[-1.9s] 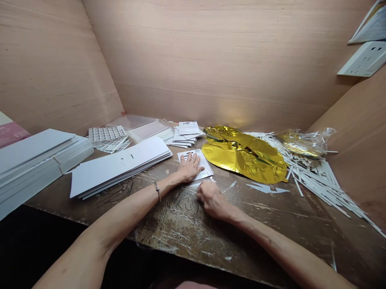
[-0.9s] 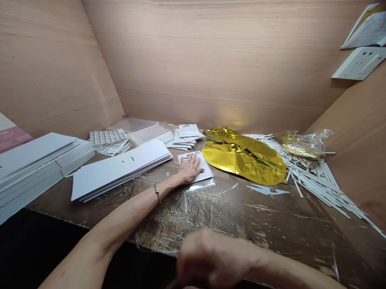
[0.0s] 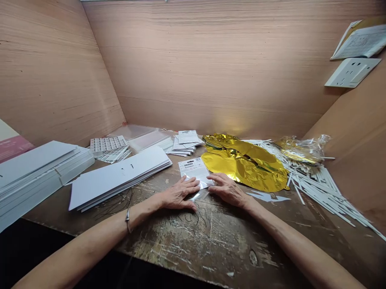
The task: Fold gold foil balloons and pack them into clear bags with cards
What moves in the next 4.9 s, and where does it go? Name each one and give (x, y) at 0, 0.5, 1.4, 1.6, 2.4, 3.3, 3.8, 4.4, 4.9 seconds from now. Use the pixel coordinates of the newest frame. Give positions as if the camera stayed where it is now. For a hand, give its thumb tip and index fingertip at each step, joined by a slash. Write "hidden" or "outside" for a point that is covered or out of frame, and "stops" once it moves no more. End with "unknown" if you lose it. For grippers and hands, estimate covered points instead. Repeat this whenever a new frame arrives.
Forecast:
white card packet in clear bag: (197, 173) (198, 176) (196, 175) (196, 176) (194, 171) (187, 134) (184, 137) stops
gold foil balloon: (244, 169) (244, 169) (244, 169) (244, 169) (244, 169) (244, 169) (235, 165) (256, 162) (257, 135)
left hand: (196, 211)/(204, 189) (193, 189)/(199, 191) (194, 196)/(195, 197) (194, 202)/(194, 198) (185, 180)/(178, 176) (196, 137)/(193, 137) (264, 167)/(262, 165) (272, 154)/(269, 150) (248, 131)/(248, 131)
right hand: (214, 190)/(210, 190) (220, 182)/(212, 178) (228, 187)/(220, 185) (215, 191)/(211, 192) (208, 181)/(208, 174) (217, 142)/(218, 139) (267, 170)/(266, 167) (271, 156)/(270, 158) (258, 100)/(261, 102)

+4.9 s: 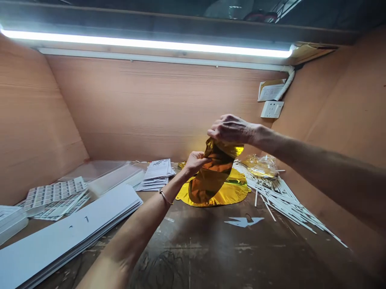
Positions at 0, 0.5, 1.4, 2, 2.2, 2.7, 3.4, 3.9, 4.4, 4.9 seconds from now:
gold foil balloon: (212, 170) (189, 160) (177, 212) (179, 228) (171, 228) (168, 239) (172, 226) (177, 226) (178, 222) (165, 245)
left hand: (212, 161)/(213, 160) (167, 170)/(171, 172) unknown
right hand: (213, 136)/(216, 137) (206, 142)/(209, 142) (216, 238)/(212, 240) (204, 236)/(202, 239) (182, 221)/(182, 222) (163, 232)/(164, 224) (181, 249)/(179, 253) (187, 227)/(191, 223) (187, 218)/(189, 211) (180, 226)/(186, 231)

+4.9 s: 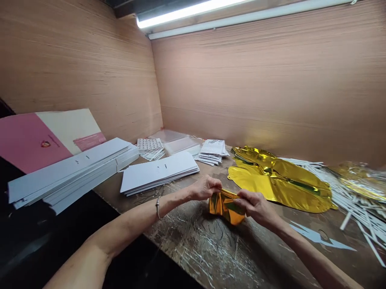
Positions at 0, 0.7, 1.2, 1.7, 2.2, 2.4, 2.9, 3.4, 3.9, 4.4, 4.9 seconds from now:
gold foil balloon: (227, 206) (225, 205) (240, 207) (237, 208) hidden hidden hidden hidden hidden hidden hidden
white printed folding card: (160, 170) (156, 166) (223, 194) (231, 195) (248, 206) (247, 211) (243, 211) (242, 211) (229, 199) (224, 188) (226, 189)
left hand: (219, 190)/(219, 193) (171, 172)/(170, 175) (218, 196)/(221, 194) (216, 178)/(219, 173) (243, 218)/(246, 201) (247, 239)/(247, 209) (229, 191)/(225, 184) (232, 189)/(232, 184) (183, 144)/(182, 143) (184, 146)/(184, 148) (181, 136)/(181, 140)
right hand: (236, 199)/(239, 205) (234, 199)/(241, 205) (245, 205)/(253, 209) (244, 206)/(251, 210) (250, 204)/(251, 208) (261, 200)/(261, 202) (249, 206)/(248, 201) (253, 204)/(247, 207) (238, 201)/(231, 204) (239, 195)/(230, 200) (241, 197)/(232, 200)

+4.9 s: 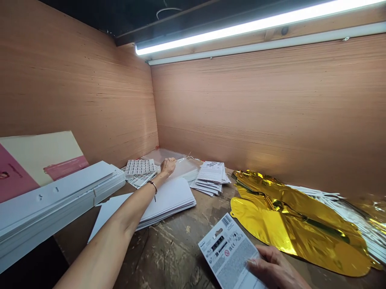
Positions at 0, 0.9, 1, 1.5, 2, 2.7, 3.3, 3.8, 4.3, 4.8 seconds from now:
white printed folding card: (232, 255) (262, 216) (260, 217) (251, 212) outside (245, 266) (259, 271) (251, 256) (250, 252) (234, 230)
clear plastic bag: (180, 165) (217, 234) (219, 242) (222, 287) (212, 218) (223, 220) (255, 208) (252, 254) (251, 252) (235, 235)
left hand: (177, 160)/(176, 163) (233, 228)/(223, 204) (236, 236)/(230, 222) (240, 267)/(241, 272) (215, 219)/(216, 226) (217, 227)/(219, 235) (254, 261)/(257, 247) (242, 272)/(245, 256) (235, 264)/(240, 257) (225, 226)/(220, 216)
right hand: (254, 265)/(240, 265) (279, 228)/(274, 223) (278, 225)/(272, 220) (269, 218)/(261, 213) outside/(286, 287) (262, 267)/(256, 265) (284, 260)/(275, 247) (266, 282)/(262, 278) (266, 285)/(257, 282) (251, 237)/(252, 223)

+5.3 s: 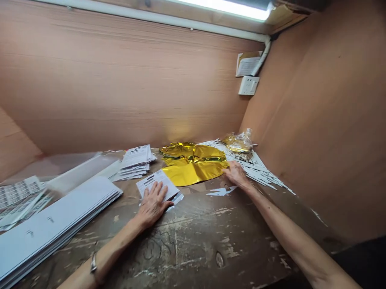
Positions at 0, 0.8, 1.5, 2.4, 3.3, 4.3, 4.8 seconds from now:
white printed folding card: (157, 187) (156, 186) (155, 183) (153, 193) (154, 196) (146, 177) (136, 157)
clear plastic bag: (159, 189) (156, 188) (156, 185) (155, 197) (156, 199) (146, 177) (136, 157)
thin white straw: hidden (214, 164) (169, 180) (167, 206) hidden hidden hidden
left hand: (170, 202)/(168, 189) (165, 195)/(163, 197) (161, 184)/(159, 190) (162, 196)/(158, 186) (158, 196)/(158, 187) (136, 191)/(126, 180) (127, 184)/(129, 188)
right hand: (223, 169)/(225, 165) (220, 167)/(218, 165) (179, 181)/(176, 179) (175, 207)/(170, 205) (210, 168)/(207, 160) (160, 183)/(162, 174) (144, 156)/(147, 155)

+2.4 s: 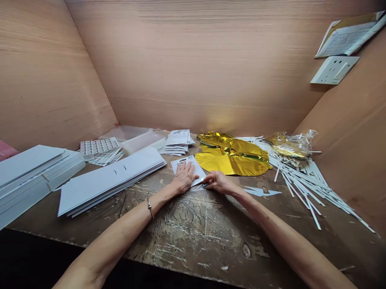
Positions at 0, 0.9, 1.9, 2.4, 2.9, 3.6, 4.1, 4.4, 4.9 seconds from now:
white printed folding card: (188, 171) (189, 173) (186, 155) (178, 136) stops
clear plastic bag: (189, 174) (190, 176) (186, 155) (178, 136) stops
gold foil balloon: (232, 161) (232, 161) (232, 161) (232, 161) (232, 161) (232, 161) (228, 159) (231, 156) (249, 136)
left hand: (197, 175)/(194, 166) (195, 173)/(195, 166) (179, 164)/(172, 152) (170, 156)/(171, 160) (164, 160)/(165, 159) (137, 138)/(143, 140) (132, 145)/(136, 147) (205, 138)/(206, 134) (240, 129)/(238, 132)
right hand: (208, 188)/(204, 185) (252, 162)/(250, 153) (201, 163)/(202, 155) (186, 137)/(188, 137) (191, 155)/(190, 156) (249, 156)/(251, 149) (248, 152)/(247, 156) (248, 148)/(249, 152) (249, 122)/(249, 124)

